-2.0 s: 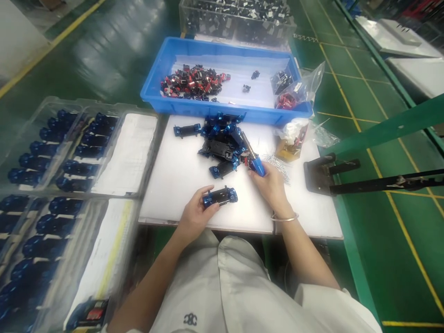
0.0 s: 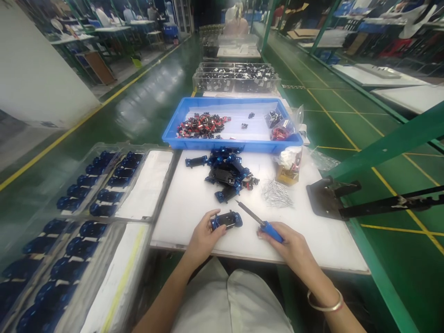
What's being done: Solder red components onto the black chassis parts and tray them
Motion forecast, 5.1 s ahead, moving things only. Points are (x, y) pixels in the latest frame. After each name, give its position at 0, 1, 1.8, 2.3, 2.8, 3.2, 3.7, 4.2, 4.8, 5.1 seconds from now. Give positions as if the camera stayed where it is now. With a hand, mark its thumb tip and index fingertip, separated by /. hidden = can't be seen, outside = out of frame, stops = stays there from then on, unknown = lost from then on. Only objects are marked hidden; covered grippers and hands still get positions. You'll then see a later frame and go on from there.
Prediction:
blue-handled soldering iron: (264, 225) (259, 214) (268, 216) (266, 219) (266, 219) (265, 217) (264, 219) (269, 219) (267, 222) (269, 223)
black chassis with blue ends: (226, 220) (242, 224) (249, 225) (249, 224) (250, 224) (250, 224) (248, 223) (250, 223) (250, 224) (252, 226)
small red component: hidden (248, 225) (257, 224) (256, 223) (256, 223) (257, 222) (255, 222) (257, 221) stops
left hand: (225, 224)/(220, 212) (245, 234)/(241, 213) (251, 241)/(250, 216) (251, 241)/(250, 216) (252, 240)/(250, 216) (253, 239)/(249, 215) (253, 237)/(247, 213) (253, 236)/(248, 215) (257, 238)/(251, 217) (257, 241)/(252, 218)
right hand: (263, 233)/(260, 230) (252, 227)/(252, 224) (256, 228)/(258, 225) (256, 227)/(259, 227) (256, 227)/(259, 228) (256, 226)/(259, 226) (256, 225)/(257, 225) (260, 225)/(261, 225) (261, 226)/(262, 225) (264, 227)/(264, 227)

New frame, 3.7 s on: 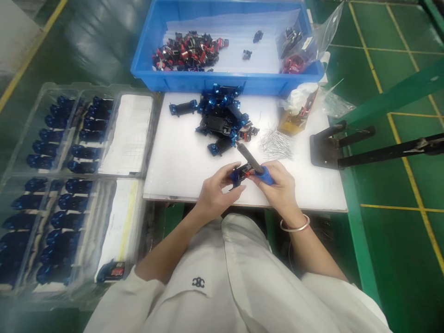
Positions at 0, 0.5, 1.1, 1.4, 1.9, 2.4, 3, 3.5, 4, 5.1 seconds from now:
blue-handled soldering iron: (259, 169) (265, 169) (262, 172) (264, 173) (266, 174) (263, 174) (263, 166) (262, 160) (272, 157) (285, 163)
black chassis with blue ends: (241, 174) (243, 174) (244, 175) (246, 176) (247, 177) (246, 178) (245, 181) (240, 172) (244, 170) (241, 161)
left hand: (245, 187)/(240, 164) (246, 186)/(241, 166) (250, 188)/(244, 168) (250, 190)/(245, 170) (253, 192)/(247, 172) (252, 191)/(246, 172) (247, 190)/(240, 174) (247, 181)/(242, 174) (247, 169)/(243, 170) (243, 161)/(239, 154)
right hand: (250, 175)/(251, 176) (254, 176)/(255, 175) (256, 176)/(256, 175) (258, 177)/(258, 177) (258, 179)/(258, 179) (255, 180)/(256, 179) (251, 181)/(251, 181) (251, 175)/(248, 176) (257, 171)/(256, 167) (283, 177)/(280, 174)

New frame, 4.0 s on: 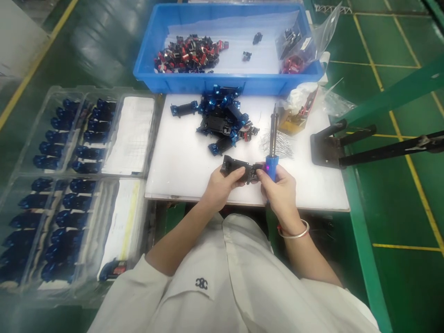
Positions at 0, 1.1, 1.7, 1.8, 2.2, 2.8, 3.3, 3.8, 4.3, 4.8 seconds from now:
blue-handled soldering iron: (272, 155) (285, 162) (276, 189) (275, 188) (275, 188) (277, 188) (276, 185) (276, 186) (288, 184) (283, 151)
black chassis with blue ends: (243, 169) (241, 160) (241, 158) (241, 158) (241, 158) (241, 158) (240, 158) (241, 159) (241, 159) (246, 165)
left hand: (247, 167)/(243, 168) (243, 160)/(239, 154) (241, 159)/(240, 152) (241, 159)/(241, 152) (241, 159)/(240, 152) (242, 158)/(240, 151) (241, 159)/(239, 151) (241, 159)/(239, 151) (242, 159)/(239, 152) (245, 168)/(244, 156)
right hand: (256, 169)/(256, 166) (283, 175)/(280, 173) (287, 200)/(282, 192) (286, 200)/(281, 191) (284, 198)/(280, 191) (289, 199)/(281, 193) (285, 195)/(279, 190) (286, 196)/(279, 190) (297, 195)/(290, 191) (281, 159)/(277, 169)

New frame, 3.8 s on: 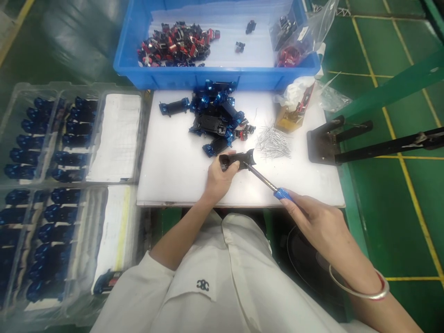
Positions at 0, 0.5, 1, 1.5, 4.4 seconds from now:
blue-handled soldering iron: (275, 190) (287, 188) (282, 154) (287, 151) (333, 186)
black chassis with blue ends: (237, 161) (237, 162) (243, 168) (259, 182) hidden
left hand: (238, 162)/(235, 153) (239, 161)/(236, 154) (242, 172)/(241, 158) (252, 189)/(267, 171) (171, 114)/(166, 104)
right hand: (286, 201)/(278, 193) (298, 201)/(289, 194) (281, 163)/(276, 172) (274, 167)/(273, 168) (315, 191)/(315, 196)

